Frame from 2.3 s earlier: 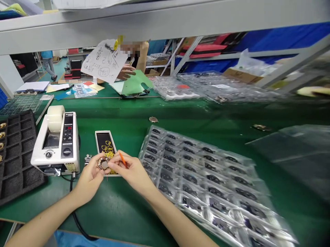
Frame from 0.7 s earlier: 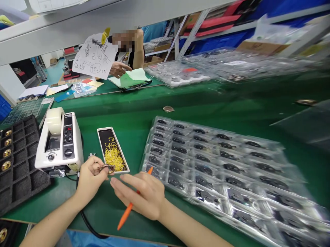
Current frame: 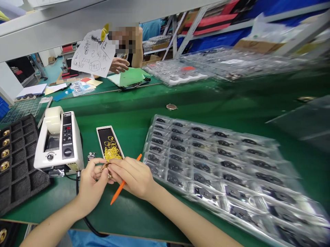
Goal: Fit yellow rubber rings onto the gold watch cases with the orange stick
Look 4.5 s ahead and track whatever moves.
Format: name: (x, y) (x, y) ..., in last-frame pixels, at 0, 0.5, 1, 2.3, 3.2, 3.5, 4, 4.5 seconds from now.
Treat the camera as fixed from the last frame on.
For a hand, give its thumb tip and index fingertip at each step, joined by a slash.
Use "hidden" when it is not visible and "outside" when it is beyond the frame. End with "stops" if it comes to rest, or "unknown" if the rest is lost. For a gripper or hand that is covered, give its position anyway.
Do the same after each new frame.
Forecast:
orange stick: (125, 181) (124, 181) (132, 183) (136, 164) (125, 162) (125, 159) (124, 159) (131, 155)
gold watch case: (106, 169) (106, 168) (108, 177) (114, 160) (112, 164) (114, 167) (113, 167) (116, 162)
left hand: (113, 168)/(106, 164) (112, 169)/(105, 165) (114, 172)/(106, 173) (84, 184)/(85, 175) (105, 165)/(101, 175) (111, 163)/(107, 172) (110, 164)/(107, 173) (97, 158)/(97, 159)
right hand: (113, 171)/(107, 169) (112, 168)/(108, 168) (113, 171)/(114, 178) (115, 158)/(127, 169) (118, 162)/(114, 165) (121, 165)/(121, 171) (120, 166)/(120, 171) (126, 162)/(121, 166)

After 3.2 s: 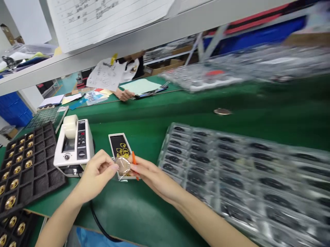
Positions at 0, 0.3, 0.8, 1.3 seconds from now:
orange stick: (135, 165) (135, 162) (135, 162) (141, 158)
left hand: (116, 164)/(112, 174) (122, 165)/(119, 173) (121, 166)/(118, 174) (109, 159)/(109, 160)
right hand: (128, 163)/(126, 168) (131, 166)/(131, 173) (130, 167)/(131, 174) (135, 164)/(132, 168)

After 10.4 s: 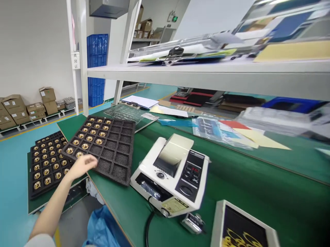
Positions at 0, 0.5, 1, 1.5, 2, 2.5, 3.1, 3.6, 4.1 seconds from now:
gold watch case: (98, 141) (100, 137) outside outside outside outside outside outside outside
left hand: (99, 161)/(99, 163) (106, 132)/(105, 132) outside outside outside/(277, 243) outside outside/(258, 244) outside outside

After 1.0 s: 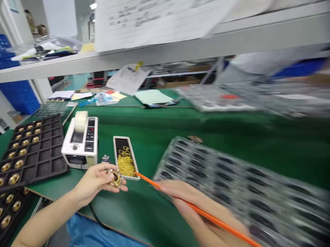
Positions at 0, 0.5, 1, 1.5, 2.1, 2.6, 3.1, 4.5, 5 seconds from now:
orange stick: hidden (159, 169) (145, 186) (149, 178) (147, 185) (165, 187) (139, 179) (139, 171) (148, 163)
gold watch case: (115, 179) (129, 158) (125, 158) (129, 163) (122, 163) (126, 165) (124, 162) (126, 163) (118, 156)
left hand: (116, 174)/(118, 169) (128, 157)/(127, 149) (126, 158)/(125, 150) (130, 164)/(128, 155) (126, 164)/(124, 155) (132, 171)/(128, 165) (129, 168)/(126, 159) (126, 172)/(129, 160) (117, 161)/(118, 153)

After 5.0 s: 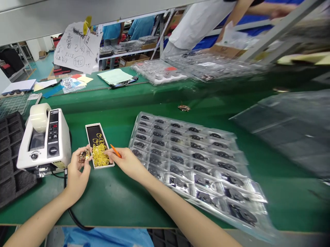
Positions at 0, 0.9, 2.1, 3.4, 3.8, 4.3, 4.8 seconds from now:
orange stick: (116, 152) (143, 116) (115, 154) (115, 183) (113, 170) stops
gold watch case: (85, 156) (90, 161) (97, 160) (94, 163) stops
left hand: (87, 159)/(87, 149) (94, 163)/(95, 154) (99, 162)/(102, 149) (99, 161)/(92, 165) (101, 164)/(100, 159) (98, 167)/(100, 161) (101, 166)/(98, 161)
right hand: (105, 152)/(111, 162) (142, 119)/(143, 115) (100, 157)/(101, 163) (101, 170)/(94, 172) (103, 162)/(97, 163) (103, 164)/(97, 164) (100, 164)/(96, 164)

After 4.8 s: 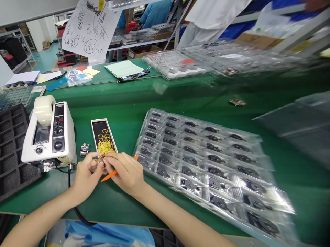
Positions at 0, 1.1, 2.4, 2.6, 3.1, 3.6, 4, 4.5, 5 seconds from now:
orange stick: (119, 169) (119, 171) (118, 176) (119, 173) (118, 175) (118, 179) (123, 177) (123, 182) (122, 182)
gold watch case: (101, 161) (100, 165) (101, 170) (100, 168) (99, 172) (103, 176) (108, 182) (110, 183) (107, 181)
left hand: (107, 163)/(104, 158) (108, 166)/(99, 167) (88, 177)/(83, 168) (49, 172)/(57, 171) (40, 175)/(55, 172) (57, 163)/(60, 171) (108, 185)/(102, 200) (106, 177)/(102, 191) (99, 176)/(97, 186)
right hand: (107, 161)/(103, 161) (106, 163)/(112, 174) (104, 165)/(112, 173) (105, 164)/(113, 174) (103, 167)/(112, 176) (109, 173)/(110, 178) (116, 178)/(116, 183) (119, 180)/(118, 185) (116, 181)/(116, 185)

